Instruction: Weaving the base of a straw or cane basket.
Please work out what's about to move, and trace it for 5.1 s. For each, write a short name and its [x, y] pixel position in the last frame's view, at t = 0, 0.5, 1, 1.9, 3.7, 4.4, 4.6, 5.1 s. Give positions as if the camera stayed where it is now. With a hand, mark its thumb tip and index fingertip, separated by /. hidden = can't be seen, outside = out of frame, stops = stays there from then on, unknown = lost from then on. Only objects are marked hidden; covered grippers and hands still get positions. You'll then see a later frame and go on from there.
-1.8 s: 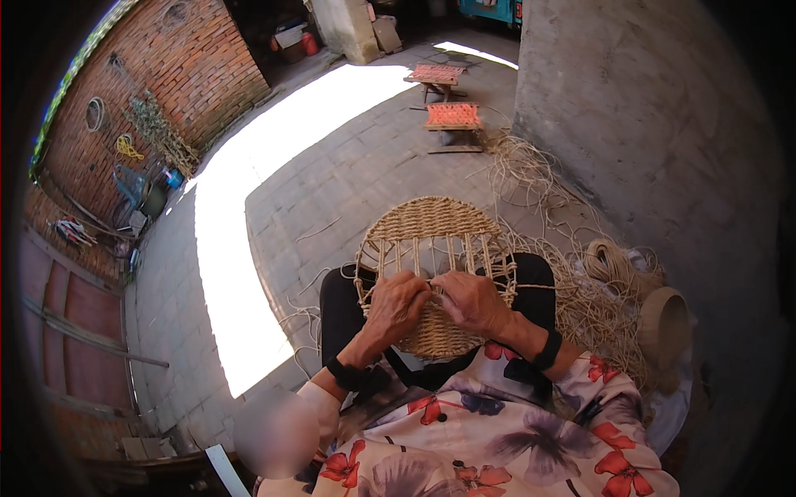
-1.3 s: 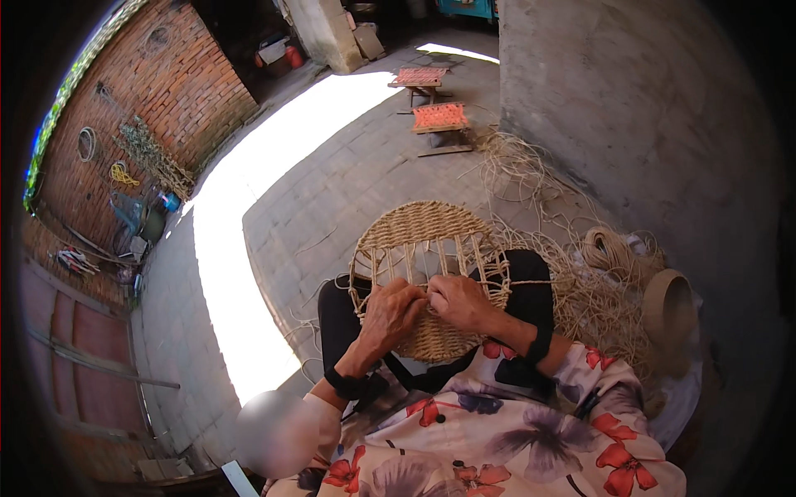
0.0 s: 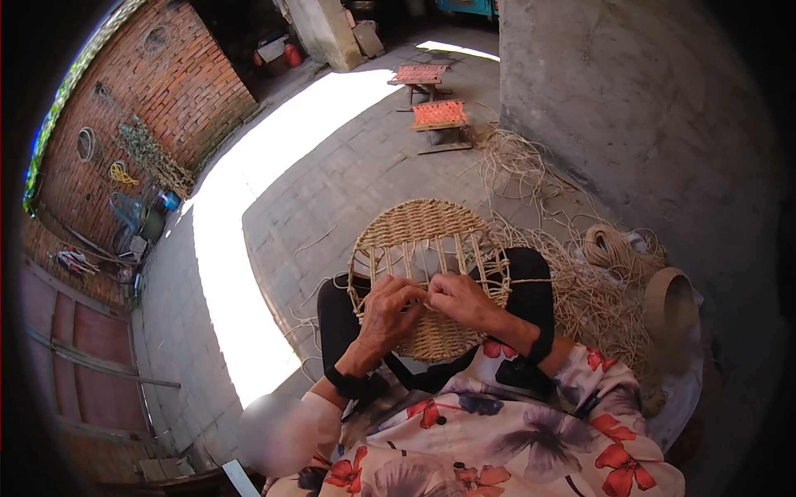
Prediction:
straw weaving cord: [427, 288] [428, 286] [428, 289] [426, 290] [430, 292] [427, 291] [418, 288] [409, 288]
left hand: [421, 305]/[421, 297] [425, 310]/[422, 305] [423, 309]/[419, 305] [423, 302]/[418, 296] [424, 306]/[421, 300] [416, 300]/[419, 288] [402, 301]/[409, 283] [395, 309]/[399, 304]

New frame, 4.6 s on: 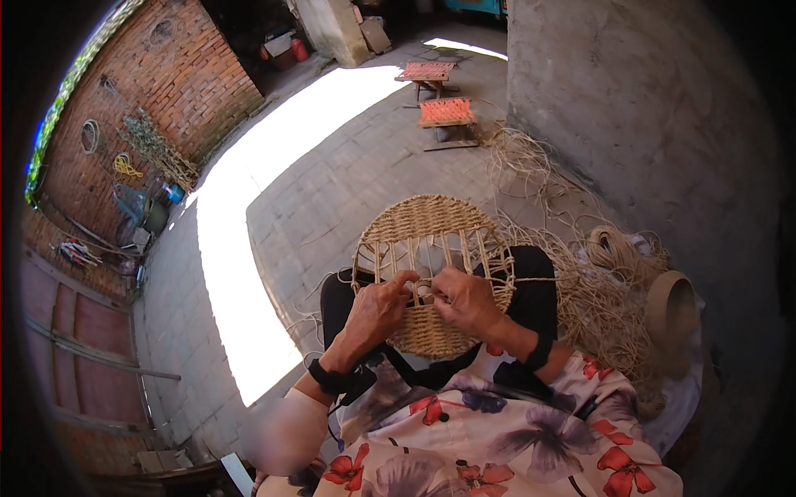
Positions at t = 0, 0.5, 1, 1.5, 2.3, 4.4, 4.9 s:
straw weaving cord: [423, 283] [414, 283] [420, 282] [415, 282] [384, 301] [377, 303] [385, 295]
left hand: [407, 296]/[414, 278] [399, 304]/[404, 299] [397, 305]/[396, 304] [396, 310]/[393, 308] [362, 308]/[359, 305] [360, 312]/[360, 308] [367, 308]/[365, 311]
right hand: [436, 300]/[438, 295] [428, 303]/[425, 299] [445, 287]/[441, 281] [440, 306]/[429, 297] [413, 309]/[416, 304] [396, 301]/[399, 297] [424, 273]/[420, 255]

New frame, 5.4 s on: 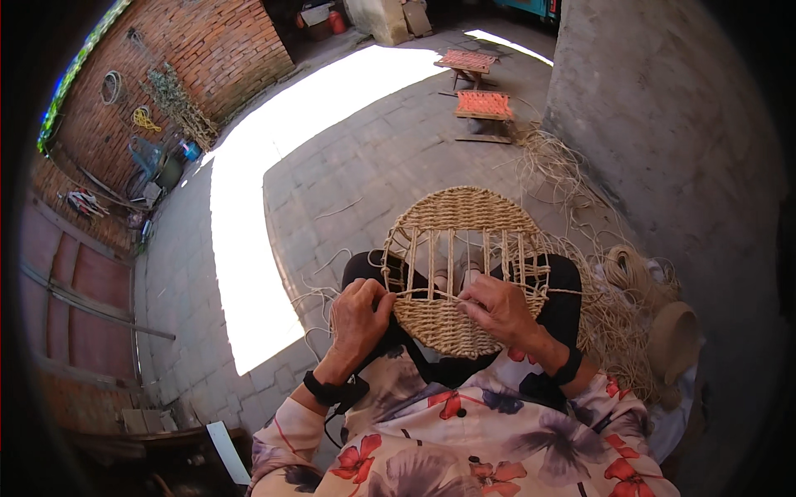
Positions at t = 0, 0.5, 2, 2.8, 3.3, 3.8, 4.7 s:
straw weaving cord: [430, 292] [444, 302] [511, 287] [528, 296] [558, 290] [533, 289] [554, 285]
left hand: [393, 296]/[388, 298] [421, 307]/[418, 302] [455, 304]/[457, 285] [489, 309]/[482, 302] [518, 294]/[520, 288] [516, 291]/[517, 286] [412, 305]/[409, 298]
right hand: [465, 308]/[467, 297] [467, 310]/[469, 302] [525, 298]/[527, 286] [537, 304]/[541, 299] [567, 279]/[568, 281] [537, 290]/[539, 295] [589, 280]/[585, 280]

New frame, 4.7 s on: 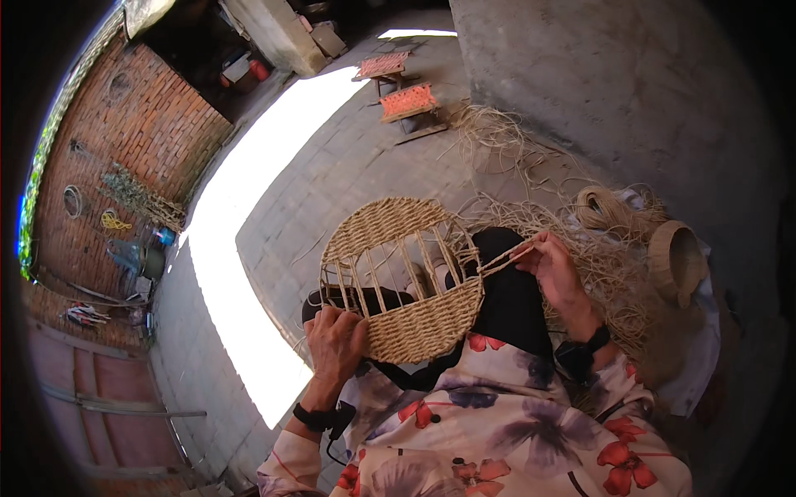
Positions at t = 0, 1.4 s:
straw weaving cord: [500, 262] [535, 250]
left hand: [362, 326]/[357, 322] [469, 284]/[464, 276]
right hand: [537, 244]/[532, 246] [609, 223]/[610, 223]

